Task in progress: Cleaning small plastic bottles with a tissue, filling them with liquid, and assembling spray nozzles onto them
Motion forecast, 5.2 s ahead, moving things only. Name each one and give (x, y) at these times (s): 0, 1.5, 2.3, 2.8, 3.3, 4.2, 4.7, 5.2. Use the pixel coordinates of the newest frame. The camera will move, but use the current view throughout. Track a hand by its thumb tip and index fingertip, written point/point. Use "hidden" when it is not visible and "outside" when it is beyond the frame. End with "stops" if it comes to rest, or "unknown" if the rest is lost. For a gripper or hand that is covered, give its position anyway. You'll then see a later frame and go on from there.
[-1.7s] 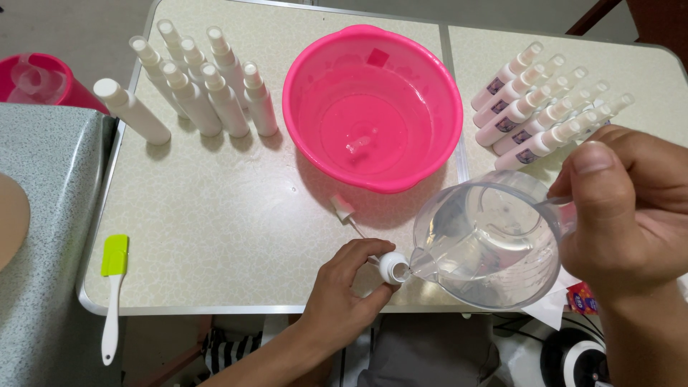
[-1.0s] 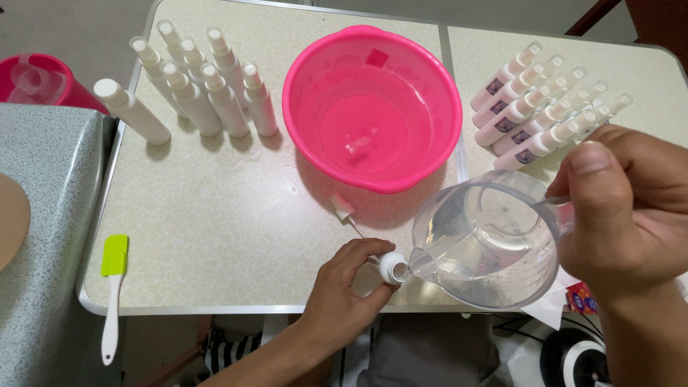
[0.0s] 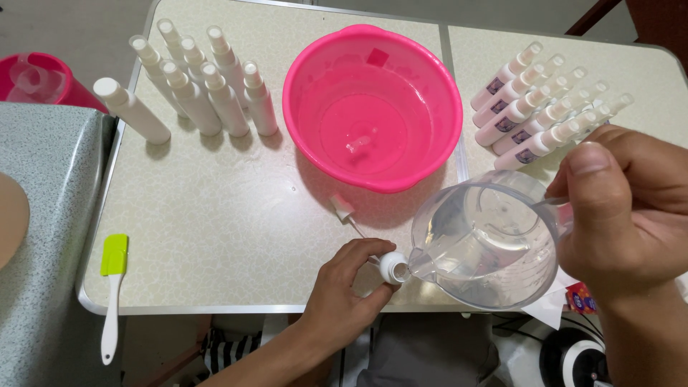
small white plastic bottle: (390, 267) (391, 266) (391, 266) (391, 266) (390, 266) (390, 261) (405, 253) (435, 266)
clear plastic measuring jug: (487, 241) (490, 242) (486, 242) (484, 242) (481, 242) (474, 232) (486, 185) (478, 176)
left hand: (396, 281)/(393, 251) (395, 282)/(394, 250) (395, 281)/(393, 249) (396, 281)/(393, 249) (397, 280)/(394, 250) (399, 280)/(392, 243) (414, 273)/(406, 237) (448, 285)/(437, 247)
right hand: (586, 152)/(561, 196) (590, 151)/(566, 194) (582, 152)/(562, 198) (579, 154)/(557, 198) (577, 154)/(555, 200) (560, 186)/(530, 205) (547, 187)/(532, 208) (552, 190)/(536, 199)

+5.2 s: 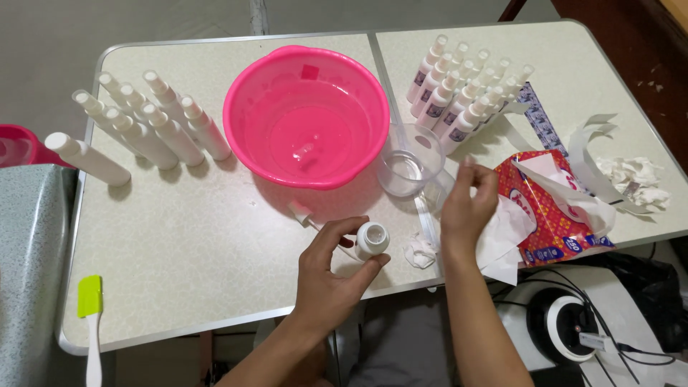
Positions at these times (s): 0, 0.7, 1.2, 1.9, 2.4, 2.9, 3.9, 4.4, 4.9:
small white plastic bottle: (370, 242) (386, 212) (331, 248) (343, 261) (347, 258) (355, 284) (358, 274) (342, 258) (312, 189)
small crumpled tissue wad: (420, 252) (420, 252) (413, 256) (380, 218) (379, 232) (376, 251) (375, 260) (336, 307) (439, 254)
left hand: (384, 256)/(368, 225) (408, 227)/(382, 185) (346, 261)/(328, 230) (333, 258)/(349, 228) (343, 265)/(354, 228) (352, 301)/(382, 280) (378, 289)/(361, 259) (363, 275)/(338, 240) (331, 201)/(304, 181)
right hand: (470, 160)/(462, 171) (409, 267)/(433, 243) (416, 270)/(427, 250) (379, 234)/(388, 210) (404, 239)/(381, 245) (388, 266)/(385, 248) (377, 275)/(387, 266) (345, 324)/(350, 317) (446, 262)/(463, 254)

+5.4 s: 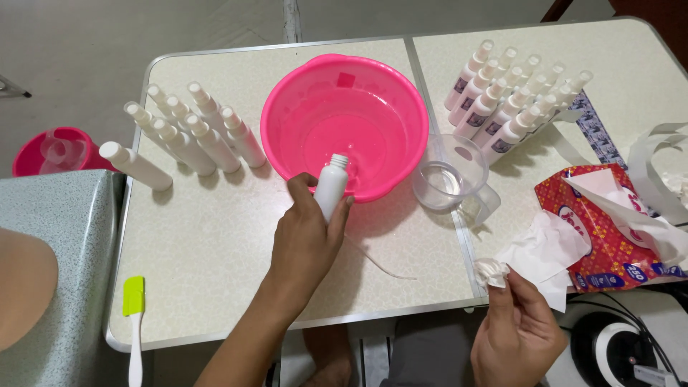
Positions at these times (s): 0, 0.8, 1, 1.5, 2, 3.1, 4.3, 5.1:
small white plastic bottle: (330, 190) (354, 296) (351, 304) (368, 313) (368, 318) (371, 285) (358, 281) (368, 287)
small crumpled tissue wad: (491, 272) (411, 246) (379, 240) (377, 263) (377, 270) (392, 255) (428, 276) (436, 267)
left hand: (351, 201)/(317, 189) (334, 281)/(382, 278) (329, 289)/(379, 287) (345, 311)/(400, 278) (349, 312)/(394, 303) (371, 300)/(380, 265) (377, 301)/(369, 270) (386, 307)/(381, 277)
right hand: (498, 280)/(513, 272) (421, 254)/(422, 236) (389, 244)/(386, 227) (404, 266)/(393, 264) (395, 281)/(372, 256) (402, 276)/(406, 248) (447, 278)/(448, 247) (444, 284)/(459, 253)

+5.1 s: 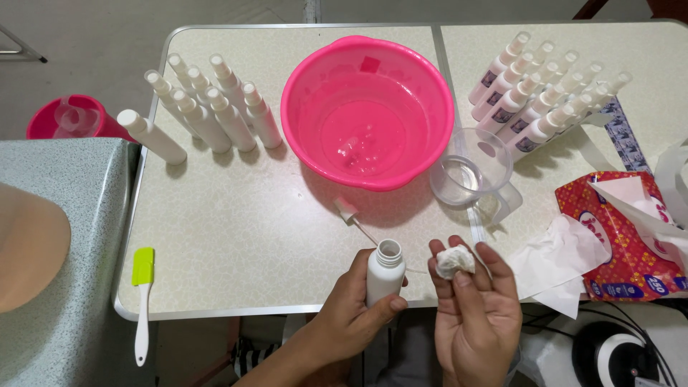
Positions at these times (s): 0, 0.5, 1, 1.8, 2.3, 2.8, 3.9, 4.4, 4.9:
small white plastic bottle: (385, 275) (390, 281) (389, 282) (392, 285) (394, 281) (377, 270) (381, 272) (347, 252) (382, 274)
small crumpled tissue wad: (455, 261) (440, 245) (418, 249) (417, 262) (419, 267) (437, 300) (412, 263) (468, 259) (458, 258)
left hand: (403, 297)/(397, 266) (408, 305)/(401, 274) (407, 310)/(402, 259) (387, 304)/(401, 259) (411, 311)/(410, 258) (404, 297)/(383, 252) (400, 296)/(387, 247) (371, 270)/(341, 241) (401, 296)/(380, 256)
right hand: (462, 279)/(479, 249) (449, 275)/(457, 248) (424, 317)/(427, 265) (425, 278)/(422, 254) (419, 285)/(426, 267) (436, 309)/(460, 287) (412, 278)/(415, 252) (467, 267)/(480, 251) (468, 265)/(472, 260)

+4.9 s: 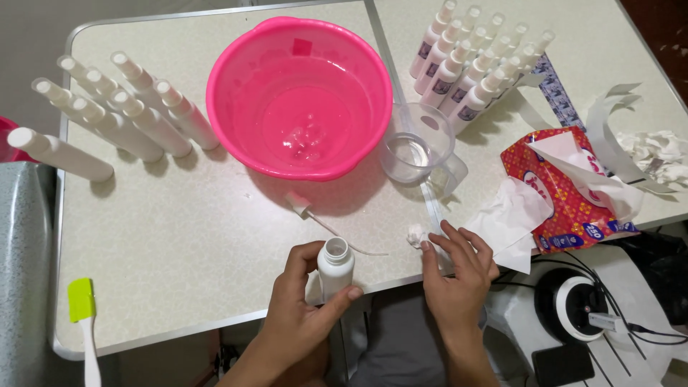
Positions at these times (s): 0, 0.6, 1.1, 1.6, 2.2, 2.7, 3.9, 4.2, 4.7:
small white plastic bottle: (335, 270) (242, 279) (285, 278) (340, 274) (346, 283) stops
white spray nozzle with dip tube: (299, 204) (294, 208) (466, 247) (571, 228) (406, 255) (393, 261) (387, 266) (383, 263) (387, 266)
left hand: (357, 289)/(332, 251) (265, 289)/(240, 259) (317, 287)/(282, 251) (352, 285)/(338, 258) (364, 304)/(350, 262) (369, 310)/(355, 257) stops
right hand: (424, 245)/(428, 239) (291, 222)/(291, 196) (452, 268)/(476, 235) (576, 249)/(579, 200) (403, 277)/(419, 234) (394, 281)/(403, 248) (382, 284)/(413, 261) (391, 277)/(405, 262) (380, 286)/(406, 262)

